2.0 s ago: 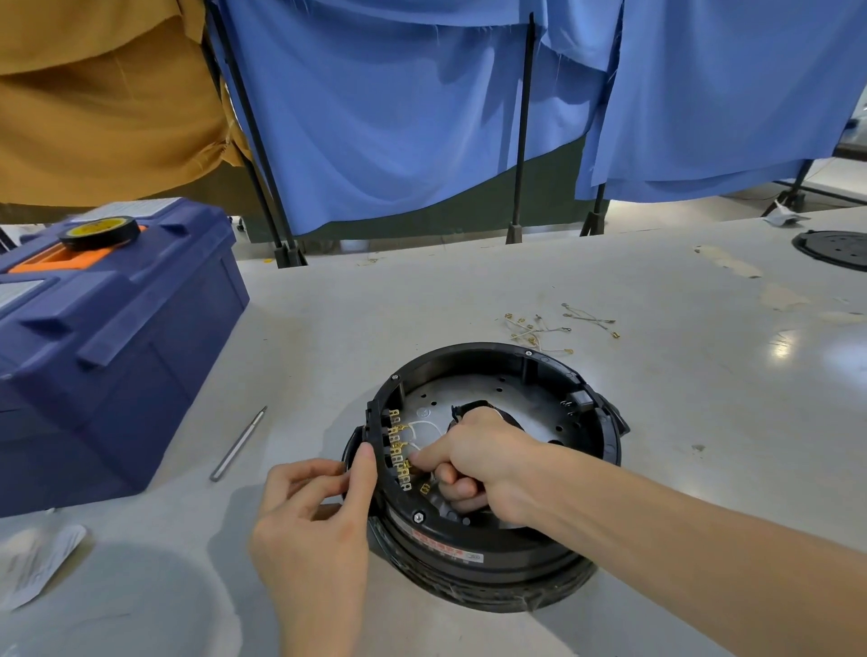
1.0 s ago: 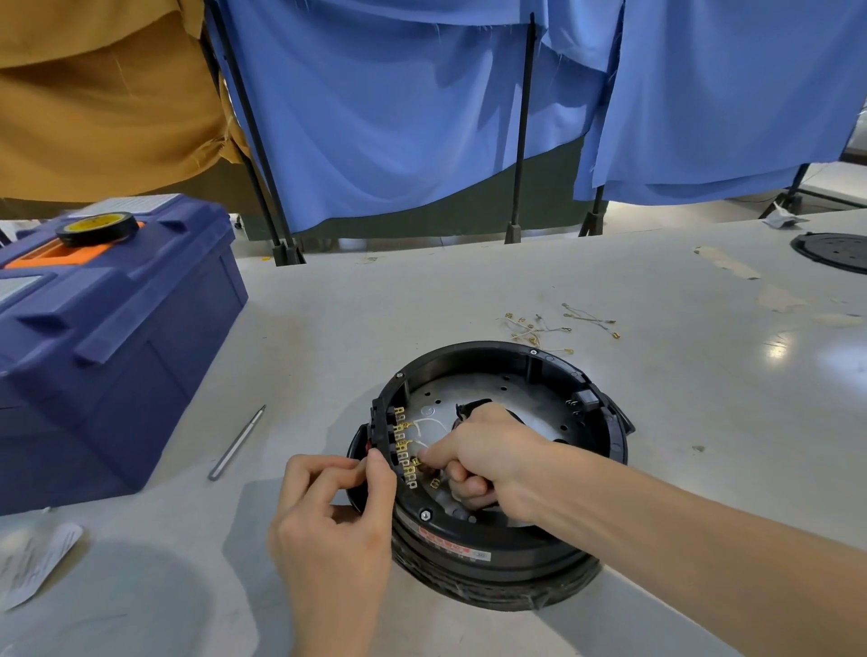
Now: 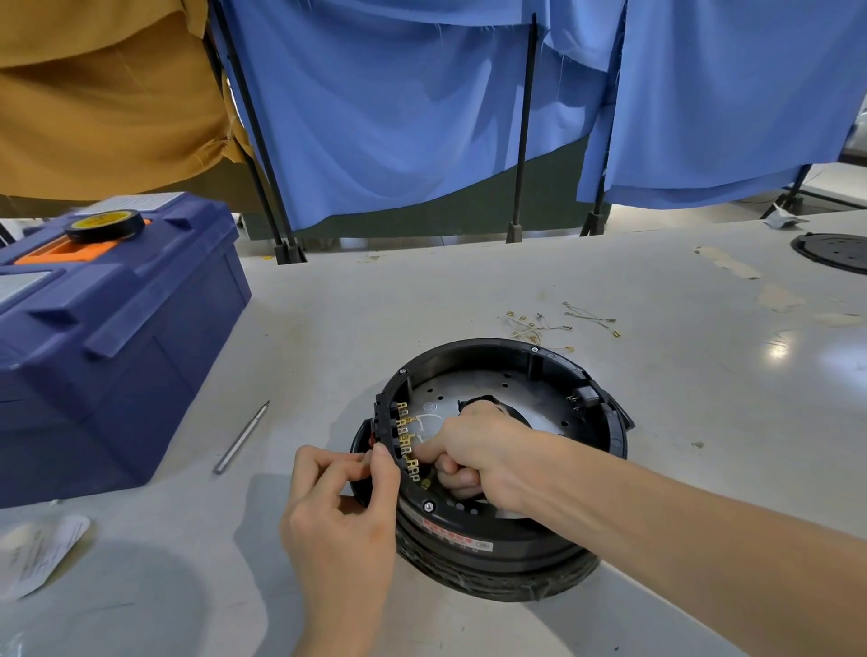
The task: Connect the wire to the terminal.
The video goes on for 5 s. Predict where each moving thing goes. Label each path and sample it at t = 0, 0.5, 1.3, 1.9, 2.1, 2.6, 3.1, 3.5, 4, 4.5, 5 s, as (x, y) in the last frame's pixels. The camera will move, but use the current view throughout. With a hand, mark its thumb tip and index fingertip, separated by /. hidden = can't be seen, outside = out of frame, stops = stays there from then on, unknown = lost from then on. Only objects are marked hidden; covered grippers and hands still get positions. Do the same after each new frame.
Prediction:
round black cooker base: (494, 461) (498, 461) (498, 465) (498, 465) (499, 465) (499, 465) (500, 465) (504, 463) (462, 475) stops
white wire chain with brass connectors and ring terminal: (425, 462) (420, 489) (416, 519) (416, 515) (418, 517) (419, 514) (433, 517) (453, 516) stops
bent white internal lead wire: hidden hidden hidden hidden hidden hidden hidden (497, 412) (510, 406) (521, 402) (534, 412)
left hand: (384, 442)/(386, 483) (376, 445)/(382, 473) (399, 463)/(387, 484) (388, 461)/(384, 495) (389, 461)/(386, 495) (388, 463)/(388, 498) (391, 463)/(389, 498) (434, 411)/(429, 420) (543, 467)/(530, 447) (526, 396)/(527, 401) (536, 406)/(536, 411)
right hand: (421, 461)/(441, 453) (438, 442)/(458, 457) (432, 488)/(465, 481) (436, 479)/(459, 464) (435, 483)/(452, 474) (433, 484)/(452, 468) (434, 483)/(468, 476) (532, 335)/(529, 340) (532, 365)/(508, 353) (545, 361)/(529, 352) (546, 364)/(528, 355)

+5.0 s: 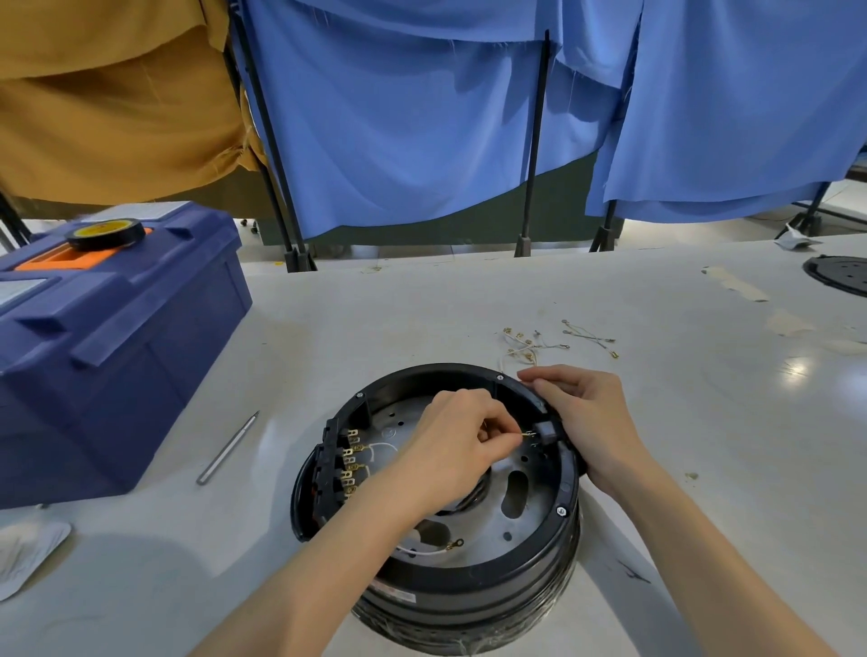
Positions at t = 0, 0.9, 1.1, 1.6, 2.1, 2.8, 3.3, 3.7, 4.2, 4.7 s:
bent white internal lead wire: (520, 435) (520, 435) (517, 437) (511, 443) (468, 454) stops
white wire chain with several brass connectors: (522, 345) (522, 345) (522, 345) (522, 345) (522, 345) (522, 345) (497, 342) (505, 296) (413, 352) (411, 362)
left hand: (521, 429)/(522, 435) (522, 428)/(520, 441) (523, 430)/(522, 439) (507, 417)/(512, 411) (379, 379)/(385, 388) (381, 375)/(389, 388) (379, 376)/(387, 384) (382, 376)/(386, 383) (397, 353)/(406, 347) (386, 356)/(405, 342)
right hand: (536, 385)/(518, 376) (522, 381)/(513, 377) (523, 385)/(510, 381) (523, 386)/(512, 386) (534, 371)/(532, 377) (520, 396)/(541, 400) (525, 370)/(527, 372) (526, 316)/(526, 323) (481, 380)/(482, 387) (411, 347)/(399, 386)

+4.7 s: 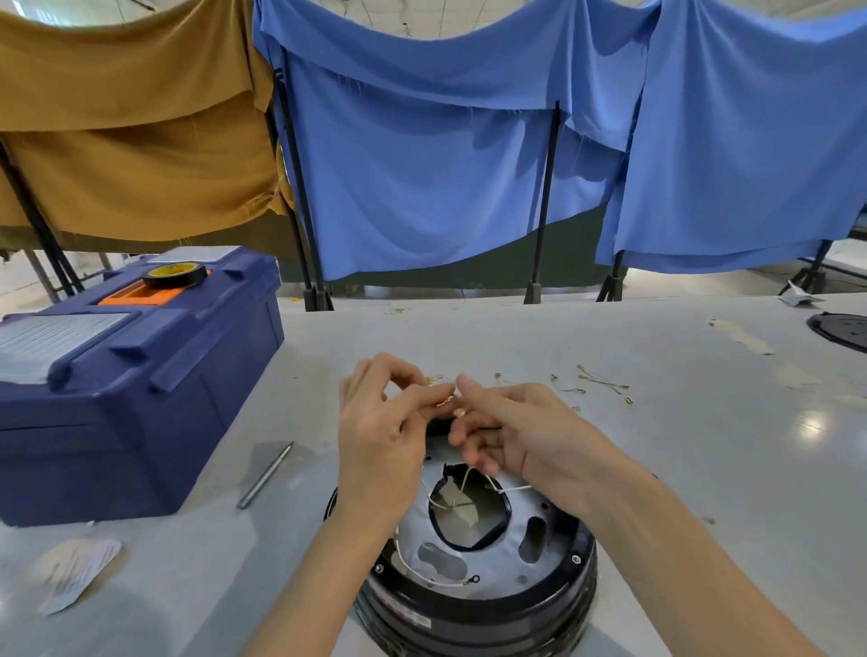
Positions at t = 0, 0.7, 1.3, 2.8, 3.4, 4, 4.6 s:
white wire chain with several brass connectors: (452, 400) (451, 429) (429, 450) (407, 486) (402, 485) (393, 488) (393, 488)
left hand: (427, 393)/(446, 382) (442, 391)/(444, 393) (425, 405)/(431, 406) (374, 450)/(367, 468) (375, 451)/(368, 467) (370, 463)/(357, 481) (367, 463)/(357, 490)
right hand: (453, 387)/(439, 421) (457, 438)/(453, 439) (427, 406)/(426, 424) (411, 463)/(408, 474) (395, 461)/(403, 473) (389, 483)/(402, 496) (400, 488)/(401, 492)

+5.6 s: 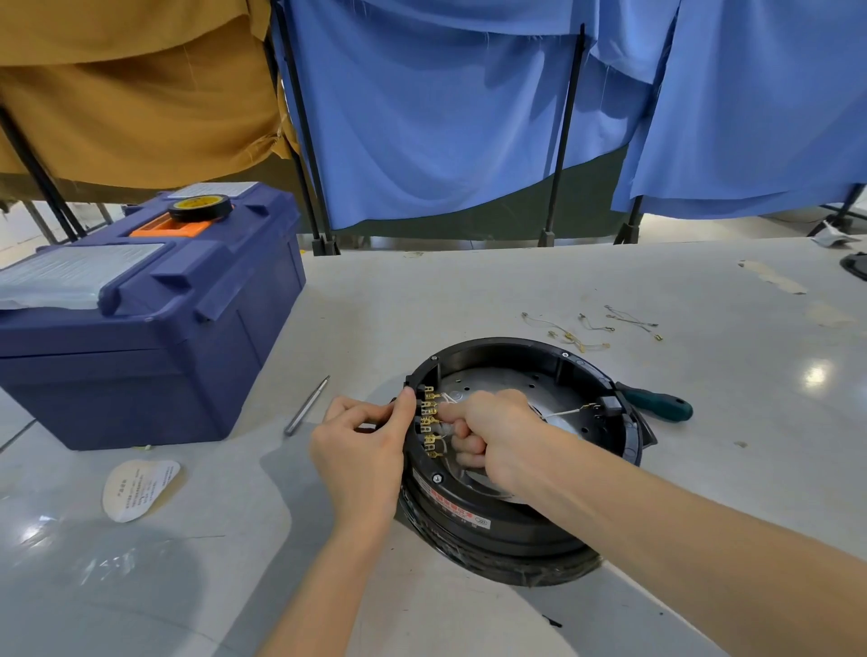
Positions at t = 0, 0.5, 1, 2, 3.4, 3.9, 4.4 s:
left hand: (411, 388)/(406, 413) (412, 387)/(410, 416) (416, 388)/(409, 414) (416, 405)/(407, 431) (407, 407)/(407, 448) (418, 424)/(410, 450) (412, 427)/(407, 465)
right hand: (448, 422)/(440, 422) (434, 424)/(441, 417) (438, 421)/(457, 429) (448, 433)/(453, 435) (439, 439)/(455, 435) (448, 452)/(483, 450) (451, 454)/(479, 450)

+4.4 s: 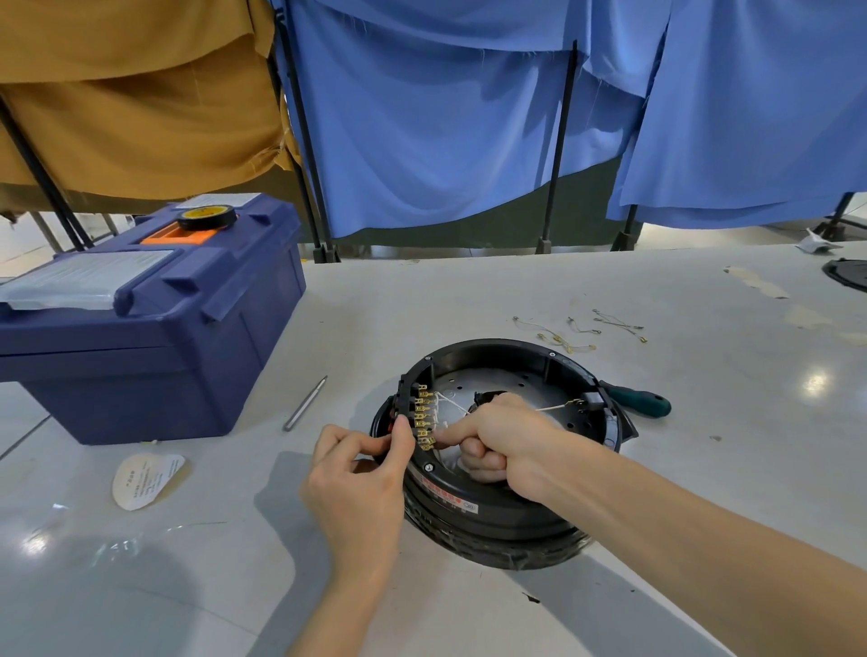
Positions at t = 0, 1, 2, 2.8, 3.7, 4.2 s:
long white wire with brass ends: (542, 329) (542, 329) (548, 326) (543, 295) (469, 332) (452, 346)
left hand: (403, 420)/(397, 455) (399, 422)/(395, 463) (426, 365)/(431, 351) (427, 358)/(430, 347) (426, 335)/(441, 339) (439, 340)/(453, 351)
right hand: (440, 446)/(464, 441) (435, 448)/(461, 438) (562, 334)/(563, 343) (559, 304)/(556, 301) (493, 343)/(490, 330) (444, 354)/(438, 341)

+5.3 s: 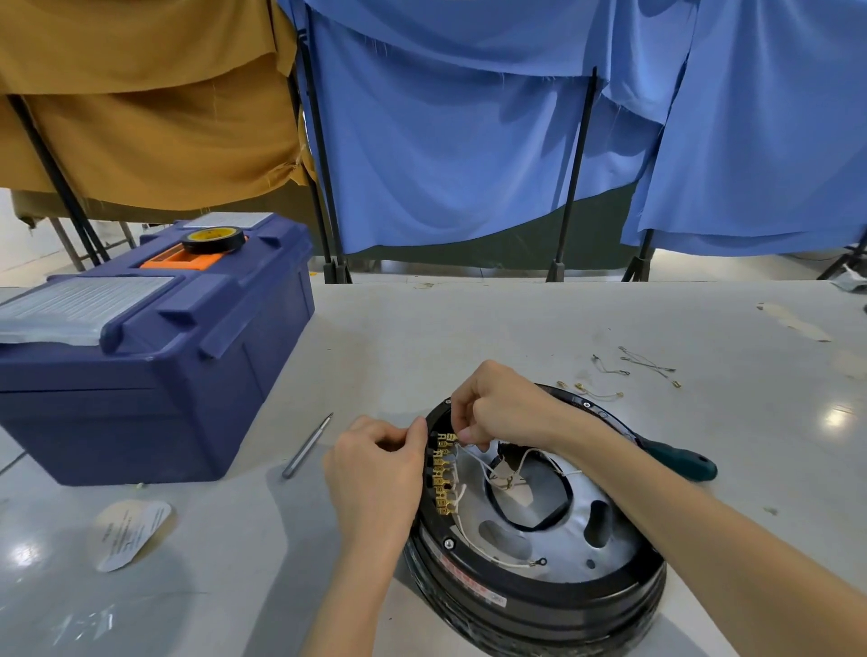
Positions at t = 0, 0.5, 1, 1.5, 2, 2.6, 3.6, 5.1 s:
round black cooker base: (536, 517) (536, 517) (537, 517) (537, 518) (537, 519) (535, 499) (548, 495) (539, 515)
long white wire with brass ends: (474, 454) (474, 455) (478, 457) (479, 458) (483, 460) (515, 420) (515, 420) hidden
short white jumper wire with brass ends: (600, 394) (600, 394) (600, 394) (600, 394) (600, 394) hidden (550, 340) (476, 410)
left hand: (422, 412)/(426, 442) (420, 414)/(427, 446) (420, 415)/(426, 448) (421, 418)/(426, 452) (422, 417)/(429, 450) (428, 405)/(430, 414) (442, 395)/(443, 393) (469, 396)/(470, 420)
right hand: (469, 432)/(464, 439) (469, 432)/(466, 438) (472, 430)/(465, 440) (468, 430)/(460, 440) (456, 429)/(455, 440) (563, 353)/(559, 354) (553, 347)/(561, 338) (479, 412)/(477, 403)

